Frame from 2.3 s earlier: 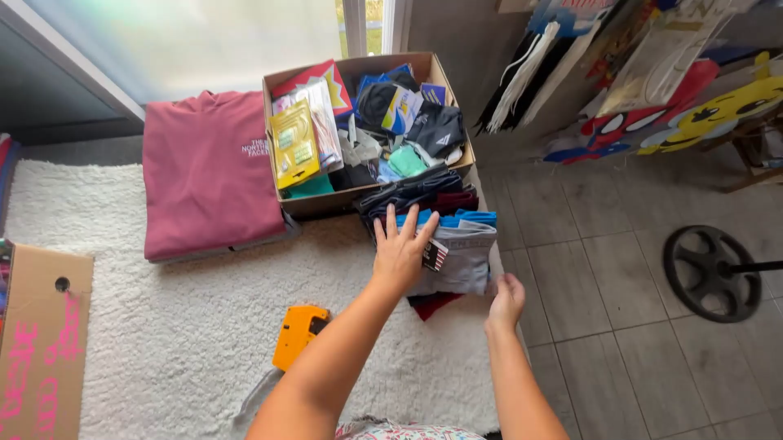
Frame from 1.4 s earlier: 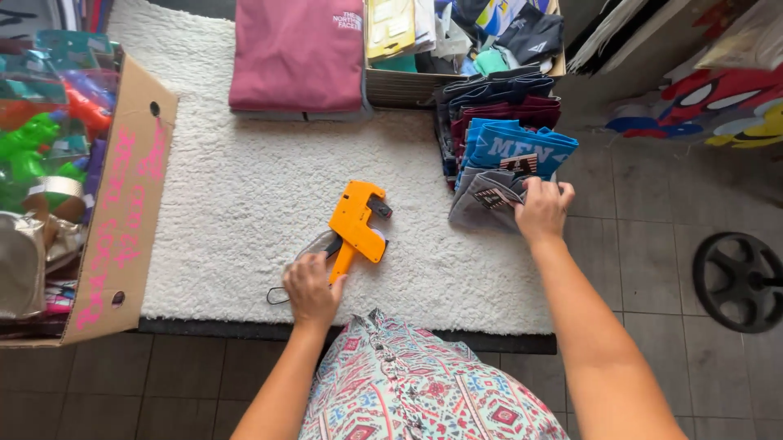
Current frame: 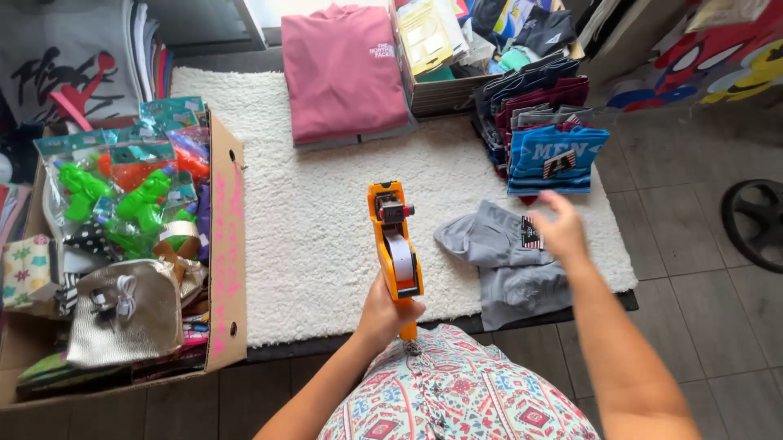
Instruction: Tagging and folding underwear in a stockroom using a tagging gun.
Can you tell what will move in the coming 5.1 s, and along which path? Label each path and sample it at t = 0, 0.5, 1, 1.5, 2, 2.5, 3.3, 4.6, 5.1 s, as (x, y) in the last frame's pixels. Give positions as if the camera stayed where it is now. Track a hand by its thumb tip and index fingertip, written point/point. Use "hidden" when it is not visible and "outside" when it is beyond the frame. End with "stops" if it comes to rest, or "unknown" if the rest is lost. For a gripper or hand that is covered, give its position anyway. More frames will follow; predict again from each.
orange price tagging gun: (395, 248) (430, 265) (432, 258) (426, 254) (426, 255) (426, 255) (424, 256) (375, 233) (292, 260)
left hand: (422, 306)/(411, 283) (455, 329)/(440, 301) (455, 321)/(442, 295) (451, 316)/(435, 292) (449, 316)/(435, 290) (449, 316)/(437, 289) (449, 318)/(436, 292) (394, 287)/(384, 262) (303, 297)/(274, 280)
right hand: (531, 214)/(542, 194) (446, 243)/(445, 218) (450, 231)/(446, 215) (446, 226)/(440, 210) (447, 226)/(442, 212) (447, 224)/(443, 213) (441, 230)/(437, 213) (443, 244)/(439, 227) (570, 262)/(587, 255)

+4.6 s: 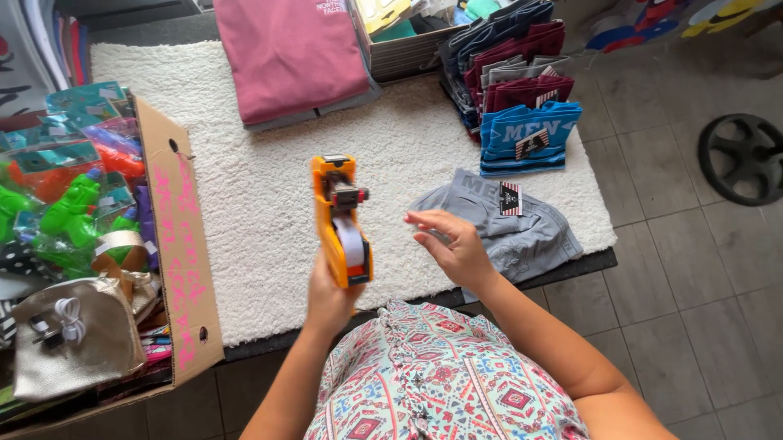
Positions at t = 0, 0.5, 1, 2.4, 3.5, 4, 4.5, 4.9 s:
orange price tagging gun: (341, 224) (262, 253) (265, 258) (265, 258) (262, 255) (267, 256) (250, 254) (337, 224)
gray boxer briefs: (508, 230) (499, 234) (503, 232) (368, 204) (383, 232) (388, 228) (392, 226) (404, 214)
left hand: (366, 282)/(354, 254) (278, 291)/(244, 277) (434, 245)/(421, 213) (338, 277)/(332, 283) (283, 307)/(265, 294) (291, 308)/(241, 281) (267, 293)/(249, 286) (355, 252)/(340, 245)
right hand: (413, 233)/(407, 215) (551, 227)/(568, 217) (552, 246)/(559, 245) (424, 192)/(431, 176) (360, 201)/(356, 159) (435, 213)/(424, 210) (474, 252)/(463, 254) (486, 258)/(479, 253)

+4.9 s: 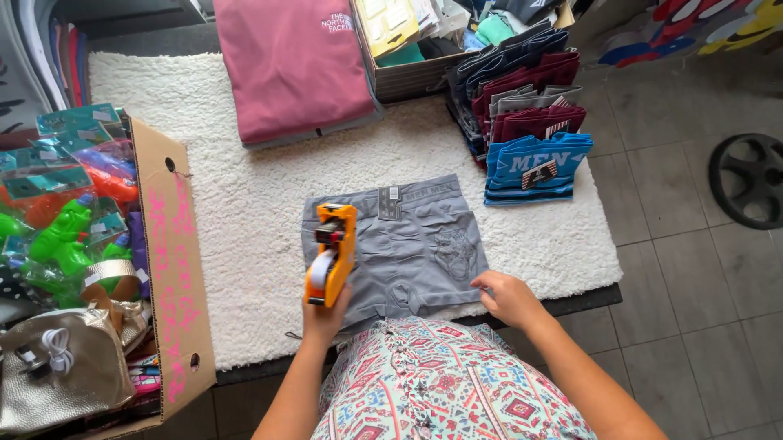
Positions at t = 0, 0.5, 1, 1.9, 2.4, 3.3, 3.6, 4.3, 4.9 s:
orange price tagging gun: (330, 254) (378, 230) (306, 275) (249, 278) (263, 284) stops
gray boxer briefs: (401, 251) (401, 251) (401, 251) (391, 256) (393, 246) (393, 237) (393, 241) (398, 238) (413, 230)
left hand: (347, 287)/(333, 277) (375, 264)/(370, 254) (320, 310)/(306, 288) (295, 266)/(284, 243) (320, 204)/(314, 204) (333, 309)/(332, 314) (333, 322)/(336, 315) (310, 213)/(295, 195) (338, 183)/(329, 174)
right hand: (482, 293)/(475, 288) (417, 269)/(411, 231) (415, 268)/(412, 230) (447, 193)/(461, 181) (442, 173)/(448, 171) (487, 279)/(481, 275) (492, 291)/(482, 291) (328, 324)/(312, 323) (357, 315)/(368, 319)

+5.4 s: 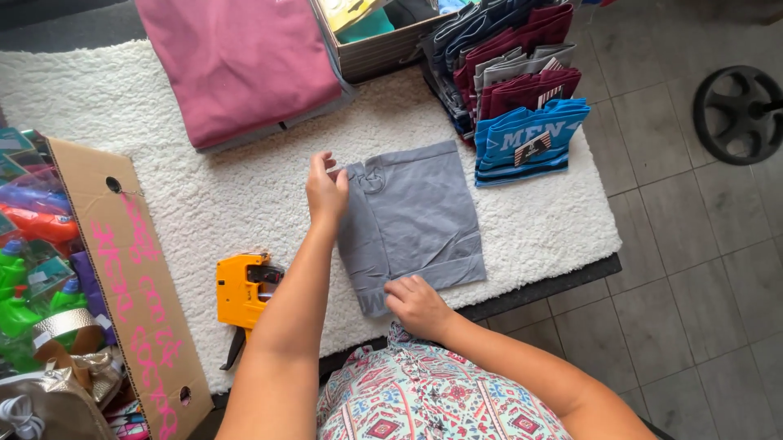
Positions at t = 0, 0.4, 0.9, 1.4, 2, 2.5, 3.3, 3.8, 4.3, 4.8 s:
gray boxer briefs: (410, 226) (407, 223) (399, 224) (389, 224) (388, 241) (380, 235) stops
left hand: (342, 174)/(328, 153) (388, 234)/(361, 194) (404, 320)/(382, 280) (468, 229)/(471, 208) (378, 228)/(379, 193) (382, 313)/(383, 309) (404, 307)/(400, 310) (392, 307)/(393, 277) (400, 308)/(386, 252) (386, 260)/(371, 201)
right hand: (389, 302)/(393, 306) (384, 342)/(359, 299) (473, 265)/(483, 253) (447, 278)/(449, 261) (405, 309)/(401, 288) (426, 298)/(420, 287) (438, 295)/(450, 311) (411, 295)/(398, 267) (403, 290)/(390, 234) (384, 238)/(369, 197)

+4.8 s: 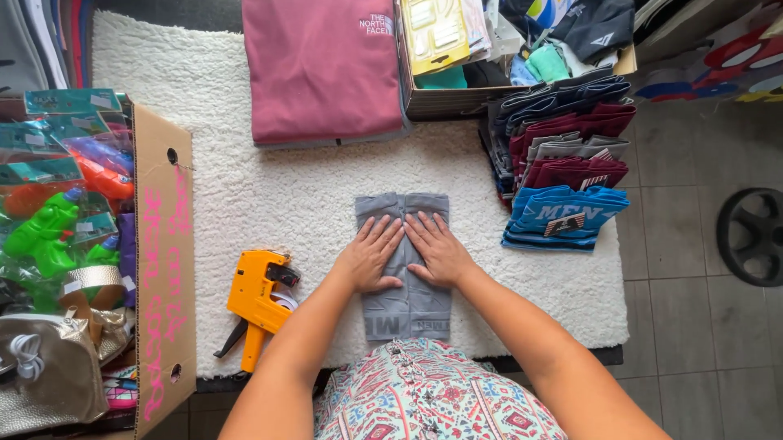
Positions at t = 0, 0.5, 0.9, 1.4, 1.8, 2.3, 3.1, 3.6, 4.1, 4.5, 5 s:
gray boxer briefs: (405, 266) (405, 266) (407, 272) (410, 304) (410, 311) (409, 302) (402, 315) (402, 304) (402, 300) (304, 218) (260, 186)
left hand: (402, 289)/(403, 230) (376, 217)/(379, 183) (379, 220)/(382, 211) (383, 330)/(397, 317) (394, 344)/(403, 329) (394, 321)/(401, 309) (400, 349)/(401, 317) (376, 333)/(352, 297) (374, 302)/(366, 287) (255, 224)/(256, 209) (259, 209)/(239, 182)
right hand: (406, 268)/(403, 226) (425, 218)/(430, 189) (434, 224)/(430, 212) (441, 326)/(434, 322) (429, 348)/(427, 334) (433, 318)/(429, 315) (407, 341)/(403, 309) (449, 302)/(465, 282) (428, 298)/(433, 279) (338, 214)/(339, 193) (349, 222)/(357, 195)

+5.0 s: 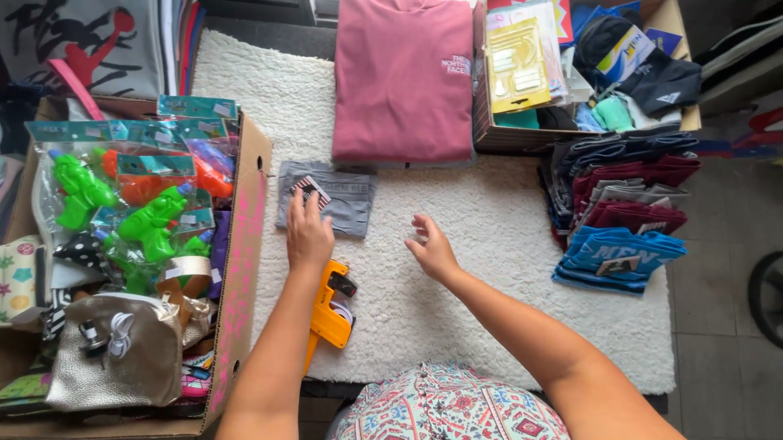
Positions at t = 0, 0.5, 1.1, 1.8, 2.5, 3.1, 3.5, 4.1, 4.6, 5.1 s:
orange price tagging gun: (330, 312) (330, 312) (330, 312) (330, 312) (330, 312) (330, 312) (330, 312) (321, 313) (319, 304) (309, 294)
blue striped boxer briefs: (613, 259) (606, 252) (577, 290) (502, 393) (458, 311) (451, 301) (454, 309) stops
left hand: (328, 220)/(315, 194) (388, 322)/(390, 311) (491, 395)/(502, 371) (436, 409)/(421, 392) (414, 306)/(421, 277) (367, 361)/(374, 352) (359, 383)/(365, 368) (314, 366)/(309, 354) (318, 352)/(290, 322) (311, 342)/(302, 328)
right hand: (406, 241)/(415, 216) (625, 262)/(645, 234) (591, 320)/(581, 314) (594, 415)/(596, 407) (549, 269)/(562, 262) (518, 354)/(520, 341) (538, 341)/(554, 338) (460, 266)/(453, 246) (435, 294)/(443, 254) (459, 327)/(472, 293)

